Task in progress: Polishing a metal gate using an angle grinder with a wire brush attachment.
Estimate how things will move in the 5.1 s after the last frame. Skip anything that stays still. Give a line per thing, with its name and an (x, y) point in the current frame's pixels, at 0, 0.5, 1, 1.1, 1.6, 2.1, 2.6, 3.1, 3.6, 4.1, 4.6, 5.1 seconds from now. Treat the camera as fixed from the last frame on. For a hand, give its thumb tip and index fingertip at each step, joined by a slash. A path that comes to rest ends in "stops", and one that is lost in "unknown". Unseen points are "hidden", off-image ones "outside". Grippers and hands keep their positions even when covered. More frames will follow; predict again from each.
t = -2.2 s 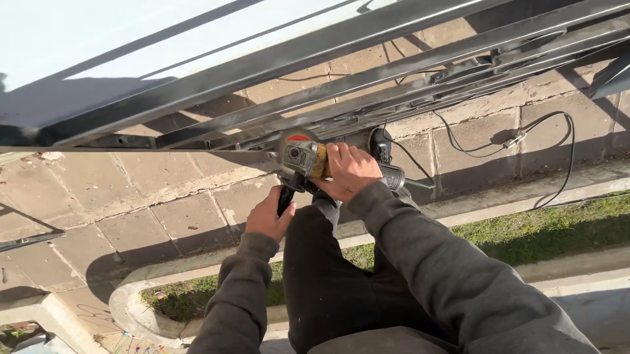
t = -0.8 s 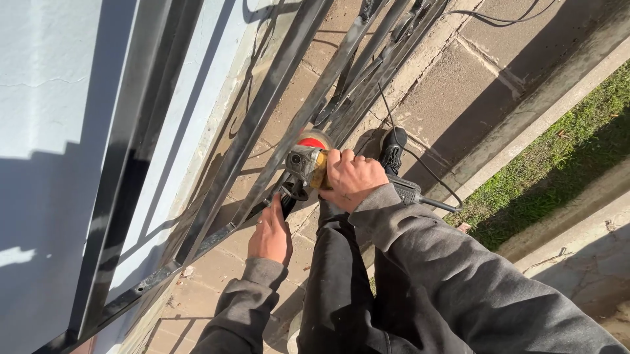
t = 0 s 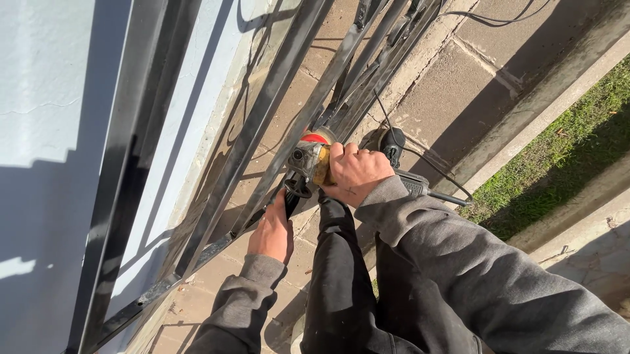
yellow and black angle grinder with red wire brush: (323, 164) (324, 161) (330, 159) (334, 161) (336, 161) (348, 188) (342, 187) (327, 197) (327, 187) (320, 176) (352, 196) (400, 149)
left hand: (285, 223)/(278, 188) (281, 222)/(275, 189) (289, 221)/(284, 186) (295, 219)/(288, 183) (300, 218)/(292, 188) (312, 243)/(302, 220) (318, 224)/(306, 217) (308, 238)/(297, 226) (306, 232)/(295, 225) (290, 232)/(281, 218) (304, 247)/(295, 238) (356, 221)/(348, 209)
right hand: (324, 194)/(348, 150) (326, 190)/(348, 141) (329, 190)/(354, 142) (334, 192)/(357, 147) (335, 192)/(359, 145) (347, 218)/(369, 177) (340, 208)/(352, 169) (327, 210)/(337, 176) (327, 208)/(337, 171) (316, 202)/(337, 161) (342, 217)/(360, 184) (386, 173)/(404, 127)

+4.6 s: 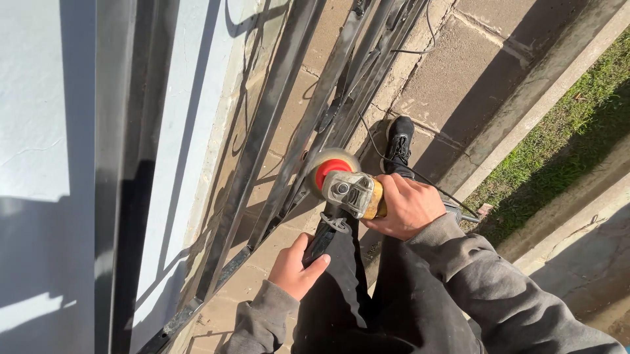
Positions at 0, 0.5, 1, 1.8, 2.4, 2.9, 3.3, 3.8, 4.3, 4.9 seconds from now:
yellow and black angle grinder with red wire brush: (370, 198) (416, 142) (401, 137) (357, 190) (340, 173) (337, 180) (335, 183) (331, 183) (327, 181) (327, 179)
left hand: (327, 257)/(315, 248) (379, 225)/(369, 213) (394, 226)/(373, 204) (359, 228)/(352, 224) (345, 206)/(339, 200) (356, 201)/(352, 201) (363, 200)/(360, 202) (364, 199)/(361, 202) (358, 197)/(356, 201) (358, 193)/(358, 197)
right hand: (363, 221)/(377, 184) (403, 169)/(417, 118) (387, 166)/(395, 132) (367, 201)/(359, 164) (343, 180)/(338, 151) (347, 171)/(331, 158) (329, 178)/(321, 169) (324, 178)/(315, 170) (321, 175)/(313, 167) (318, 171)/(307, 160)

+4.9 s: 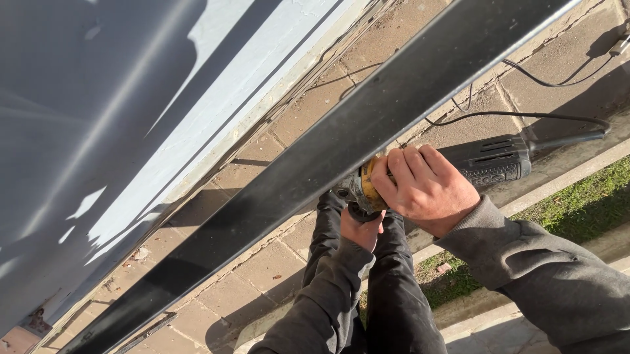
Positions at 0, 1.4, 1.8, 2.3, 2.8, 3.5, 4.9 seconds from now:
yellow and black angle grinder with red wire brush: (372, 184) (476, 219) (461, 209) (485, 179) (508, 138) (509, 112) (523, 183)
left hand: (384, 211)/(382, 215) (432, 269)/(419, 233) (438, 249)/(423, 222) (487, 226)/(486, 188) (534, 176)/(520, 141) (557, 151)/(532, 104) (500, 239)/(480, 203)
right hand: (392, 171)/(389, 154) (458, 235)/(491, 203) (422, 223)/(445, 202) (438, 184)/(450, 175) (461, 144)/(461, 136) (500, 118)/(505, 116) (486, 200)/(498, 181)

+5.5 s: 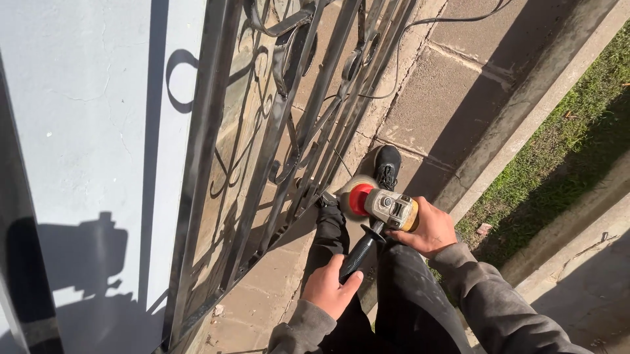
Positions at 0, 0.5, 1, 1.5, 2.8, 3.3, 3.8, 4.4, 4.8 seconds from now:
yellow and black angle grinder with red wire brush: (398, 211) (379, 238) (366, 157) (358, 139) (358, 133) (362, 136) (357, 135) stops
left hand: (359, 273)/(344, 268) (355, 275)/(345, 265) (358, 191)/(350, 183) (356, 178)/(349, 171) (355, 172)/(347, 164) (358, 176)/(351, 170) (354, 176)/(345, 168) stops
right hand: (390, 235)/(408, 204) (367, 258)/(386, 224) (361, 177)/(377, 143) (353, 159)/(369, 124) (353, 152)/(369, 119) (357, 159)/(372, 118) (353, 157)/(366, 115) stops

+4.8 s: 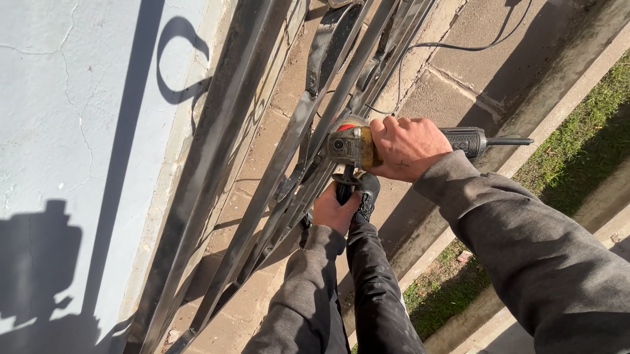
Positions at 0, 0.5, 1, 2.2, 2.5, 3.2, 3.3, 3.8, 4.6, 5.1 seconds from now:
yellow and black angle grinder with red wire brush: (367, 147) (379, 158) (372, 146) (368, 143) (367, 141) (387, 170) (383, 162) (389, 155) (395, 162) (371, 196)
left hand: (359, 194)/(351, 182) (363, 206)/(353, 193) (360, 193)/(348, 185) (360, 188)/(353, 179) (360, 188)/(354, 180) (367, 213)/(355, 200) (358, 207)/(344, 201) (367, 199)/(353, 188) (375, 208)/(360, 196) (359, 240)/(348, 230)
right hand: (362, 173)/(386, 127) (372, 185)/(394, 135) (365, 175)/(388, 127) (369, 170)/(384, 118) (365, 167)/(385, 118) (384, 195)/(405, 150) (379, 191)/(403, 146) (379, 177)/(399, 140) (388, 184)/(406, 149) (374, 214)/(382, 180)

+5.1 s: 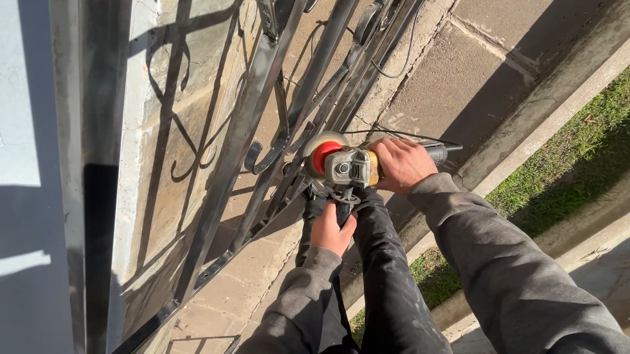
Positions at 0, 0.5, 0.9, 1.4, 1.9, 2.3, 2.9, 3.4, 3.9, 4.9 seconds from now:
yellow and black angle grinder with red wire brush: (367, 167) (373, 157) (400, 121) (316, 207) (307, 209) (317, 188) (320, 188) (354, 148) (354, 125) (462, 320)
left hand: (353, 214)/(343, 203) (363, 204)/(347, 186) (380, 182)/(362, 162) (318, 250)/(307, 235) (300, 250)/(292, 242) (304, 227)/(290, 215) (309, 227)/(301, 214) (337, 199)/(321, 185) (341, 181)/(328, 171) outside/(375, 317)
right hand: (370, 186)/(379, 149) (374, 174)/(381, 138) (391, 141)/(409, 102) (316, 233)/(319, 188) (306, 229)/(316, 189) (313, 211)/(330, 171) (317, 209)/(335, 166) (347, 176)/(367, 124) (346, 159)/(367, 102) (440, 342)/(480, 305)

